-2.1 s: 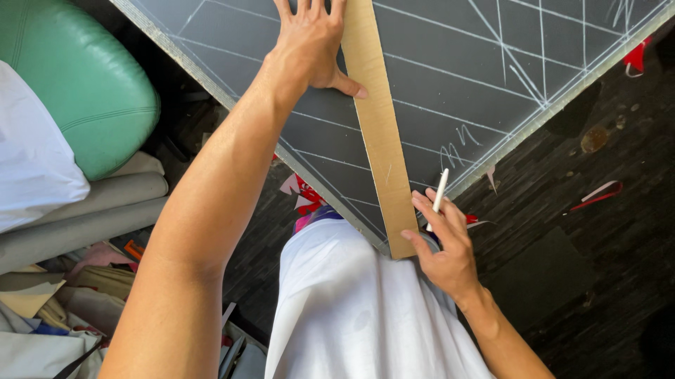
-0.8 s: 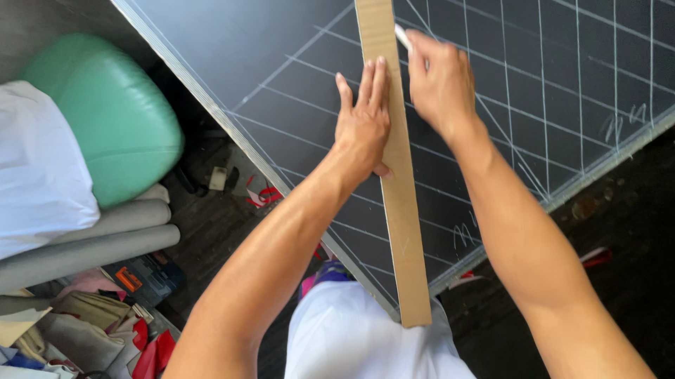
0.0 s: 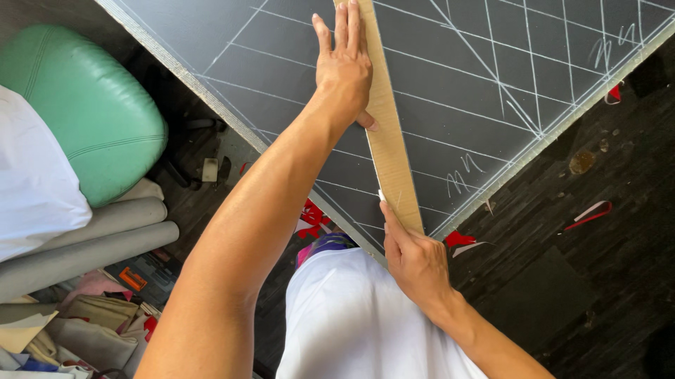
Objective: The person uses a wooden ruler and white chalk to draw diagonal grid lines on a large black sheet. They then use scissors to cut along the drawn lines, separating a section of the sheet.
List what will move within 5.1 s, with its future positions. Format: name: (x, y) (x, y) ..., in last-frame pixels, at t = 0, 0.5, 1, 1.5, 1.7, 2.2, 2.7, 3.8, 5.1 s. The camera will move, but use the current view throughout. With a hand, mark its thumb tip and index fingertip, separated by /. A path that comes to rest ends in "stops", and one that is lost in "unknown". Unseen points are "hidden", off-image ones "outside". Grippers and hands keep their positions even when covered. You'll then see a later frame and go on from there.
long tan cardboard ruler: (378, 89) (379, 100) (370, 109) (361, 50) (350, 37) (356, 41) (376, 98) (418, 59) (409, 71)
white chalk pencil: (383, 200) (372, 174) (404, 131) (326, 107) (325, 107) outside (406, 10) (470, 165) (478, 163)
left hand: (364, 136)/(346, 49) (363, 139)/(354, 55) (357, 114)/(363, 57) (344, 106)/(355, 28) (343, 106)/(356, 25) (348, 110)/(357, 16) (373, 125)/(369, 58) (404, 105)/outside (417, 143)/(408, 50)
right hand: (391, 232)/(388, 201) (374, 210)/(378, 181) (422, 150)/(417, 136) (325, 99)/(323, 103) (323, 99)/(324, 101) outside (424, 32)/(410, 10) (433, 208)/(460, 170) (453, 193)/(468, 166)

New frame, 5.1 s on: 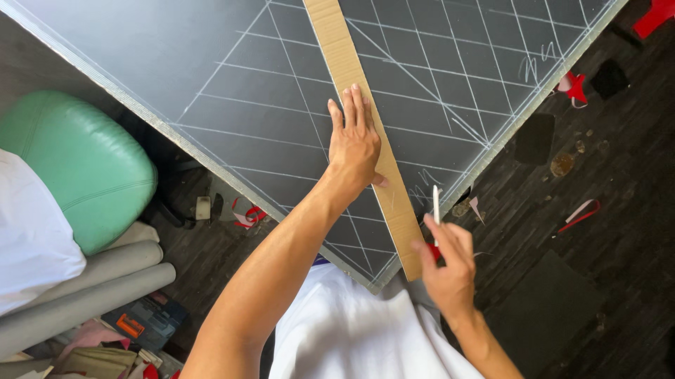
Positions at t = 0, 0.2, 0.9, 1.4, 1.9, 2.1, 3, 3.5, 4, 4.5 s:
long tan cardboard ruler: (364, 121) (367, 118) (359, 96) (360, 98) (363, 109) (367, 101) (396, 98) (394, 89) (391, 93) (385, 89)
white chalk pencil: (436, 211) (424, 195) (391, 119) (398, 141) (436, 225) (437, 208) (453, 190) (454, 184) (456, 179) (437, 159)
left hand: (380, 189)/(361, 101) (380, 187)/(361, 99) (376, 180)/(363, 96) (377, 183)/(363, 99) (376, 187)/(362, 97) (378, 177)/(360, 90) (400, 157)/(378, 68) (399, 156)/(376, 65) (395, 155)/(372, 66) (389, 158)/(370, 67)
right hand: (415, 241)/(425, 214) (432, 209)/(430, 189) (401, 132)/(396, 112) (411, 159)/(407, 139) (412, 268)/(430, 238) (404, 248)/(432, 211) (417, 225)/(442, 192) (419, 223)/(443, 188) (430, 211)/(444, 186) (446, 169)/(442, 151)

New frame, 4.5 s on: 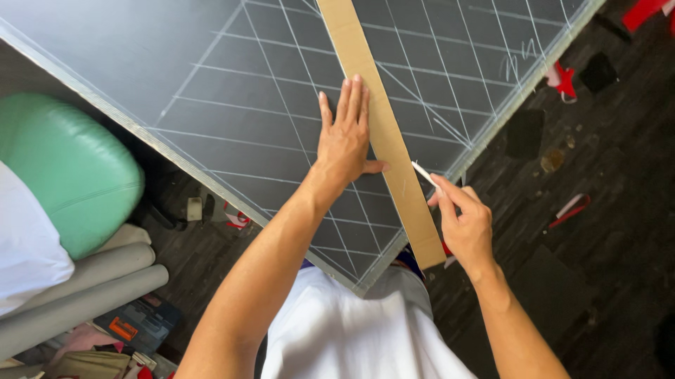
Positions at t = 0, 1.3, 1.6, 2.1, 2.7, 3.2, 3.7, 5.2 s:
long tan cardboard ruler: (377, 111) (385, 82) (395, 64) (399, 63) (400, 63) (403, 65) (397, 72) (351, 172)
white chalk pencil: (428, 178) (457, 188) (459, 164) (459, 155) (460, 154) (462, 154) (454, 151) (517, 79)
left hand: (382, 176)/(361, 89) (406, 178)/(391, 102) (412, 152)/(393, 70) (416, 144)/(393, 61) (416, 144)/(393, 63) (418, 144)/(394, 61) (409, 147)/(384, 64) (364, 167)/(370, 125)
right hand: (438, 188)/(433, 170) (428, 231)/(451, 200) (432, 204)/(454, 172) (433, 192)/(452, 162) (434, 192)/(453, 162) (436, 192)/(455, 160) (463, 172)/(460, 153) (538, 97)/(529, 77)

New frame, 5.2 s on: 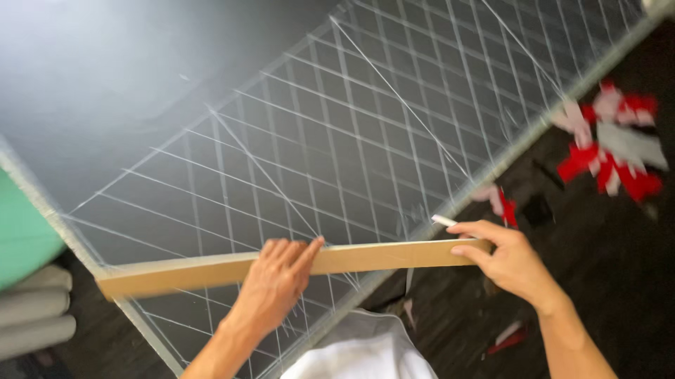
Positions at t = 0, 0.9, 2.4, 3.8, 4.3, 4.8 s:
long tan cardboard ruler: (295, 263) (254, 208) (246, 207) (248, 212) (243, 212) (250, 223)
white chalk pencil: (448, 222) (200, 51) (197, 51) (223, 268) (226, 296) (209, 100)
left hand: (308, 263)/(323, 230) (272, 223)/(248, 220) (266, 233)/(247, 223) (279, 182)/(247, 198) (280, 179)/(245, 195) (277, 183)/(238, 194)
right hand: (461, 243)/(457, 224) (234, 78)/(203, 63) (248, 78)/(216, 63) (214, 251)/(209, 258) (217, 286)/(216, 293) (197, 83)/(199, 92)

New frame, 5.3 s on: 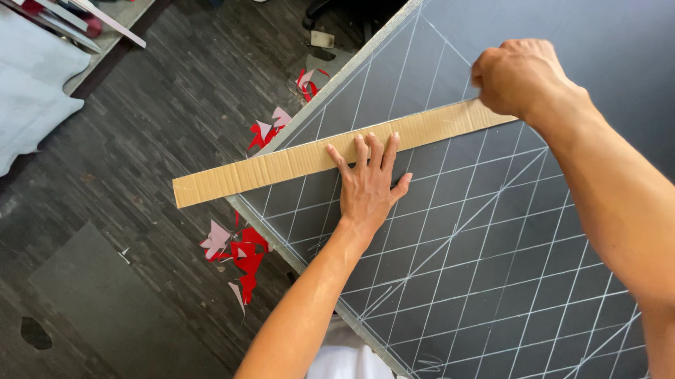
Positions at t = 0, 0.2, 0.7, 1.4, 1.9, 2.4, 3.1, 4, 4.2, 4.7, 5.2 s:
long tan cardboard ruler: (361, 145) (360, 148) (374, 134) (376, 126) (374, 131) (372, 122) (370, 119) (380, 116) stops
white chalk pencil: (479, 74) (471, 68) (533, 68) (533, 65) (535, 68) (473, 72) (352, 91) (539, 58) (539, 62) stops
left hand: (409, 174)/(394, 133) (404, 176)/(395, 138) (401, 168)/(396, 134) (396, 165)/(395, 130) (398, 165)/(397, 130) (416, 153)/(409, 117) (416, 151)/(403, 120) (406, 152)/(398, 115) (404, 149)/(399, 112) (400, 150)/(398, 114) (398, 149)/(397, 114)
right hand: (492, 84)/(478, 82) (497, 80)/(479, 71) (514, 111)/(527, 82) (517, 111)/(525, 86) (515, 109)/(526, 84) (465, 79)/(468, 67) (355, 86)/(360, 85) (513, 98)/(519, 78) stops

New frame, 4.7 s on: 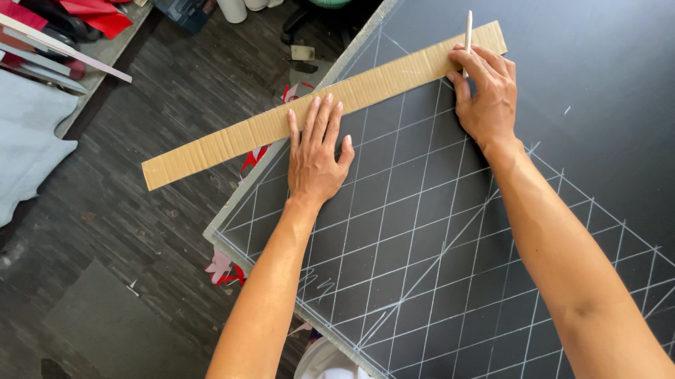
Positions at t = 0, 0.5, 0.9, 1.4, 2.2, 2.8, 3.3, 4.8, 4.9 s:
long tan cardboard ruler: (327, 105) (325, 105) (321, 108) (319, 103) (324, 99) (319, 102) (315, 114) outside outside
white chalk pencil: (468, 39) (465, 38) (460, 38) (460, 30) (344, 55) (413, 28) (539, 346) outside outside
left hand: (347, 139)/(338, 103) (344, 138)/(337, 103) (348, 136)/(356, 97) (373, 123)/(366, 87) (372, 125)/(361, 88) (371, 123)/(364, 85) (342, 131)/(339, 85) outside outside
right hand: (453, 73)/(454, 55) (452, 73)/(450, 52) (445, 73)/(446, 52) (446, 66)/(446, 45) (339, 48)/(342, 58) (409, 16)/(409, 20) (544, 354)/(533, 340) outside outside

